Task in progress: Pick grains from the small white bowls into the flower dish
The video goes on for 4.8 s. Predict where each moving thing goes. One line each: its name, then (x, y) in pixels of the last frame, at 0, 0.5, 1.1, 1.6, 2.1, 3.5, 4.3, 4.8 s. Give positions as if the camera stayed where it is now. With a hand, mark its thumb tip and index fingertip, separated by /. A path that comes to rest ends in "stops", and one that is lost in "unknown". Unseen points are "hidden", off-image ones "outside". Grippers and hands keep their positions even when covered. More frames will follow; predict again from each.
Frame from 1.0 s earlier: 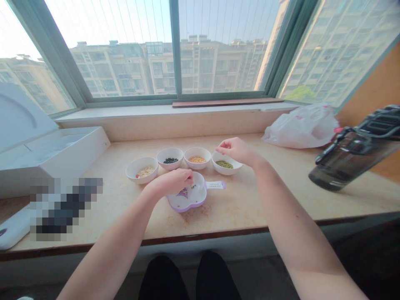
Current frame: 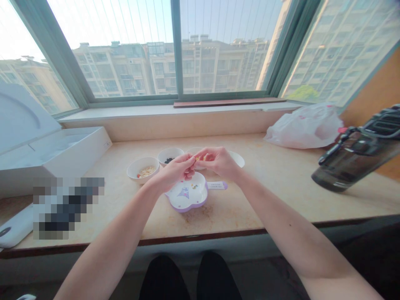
green mung bean: (196, 158) (196, 156) (208, 147) (222, 154) hidden hidden hidden hidden
green mung bean: hidden hidden hidden (194, 185) (197, 159) (200, 160) (210, 146) (221, 152)
left hand: (200, 159)/(194, 166) (197, 160)/(193, 168) (192, 188)/(193, 190) (193, 186)/(190, 191) (201, 161)/(194, 170) (193, 185)/(194, 189) (196, 184)/(194, 190) (200, 162)/(196, 174)
right hand: (193, 164)/(193, 162) (196, 160)/(193, 160) (210, 145)/(208, 152) (225, 159)/(223, 159) (212, 152)/(209, 154) (198, 158)/(202, 170) (207, 147)/(210, 153) (221, 153)/(220, 156)

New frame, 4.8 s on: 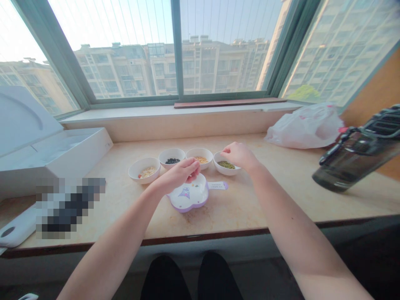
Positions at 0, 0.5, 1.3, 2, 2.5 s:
green mung bean: (198, 163) (197, 160) (199, 153) (212, 147) (218, 148)
left hand: (200, 162)/(197, 174) (202, 159)/(196, 167) (193, 185)/(194, 189) (195, 185)/(192, 190) (195, 171)/(193, 177)
right hand: (221, 153)/(220, 156) (196, 167)/(198, 161) (200, 155)/(197, 157) (209, 150)/(211, 150) (218, 149)/(218, 152)

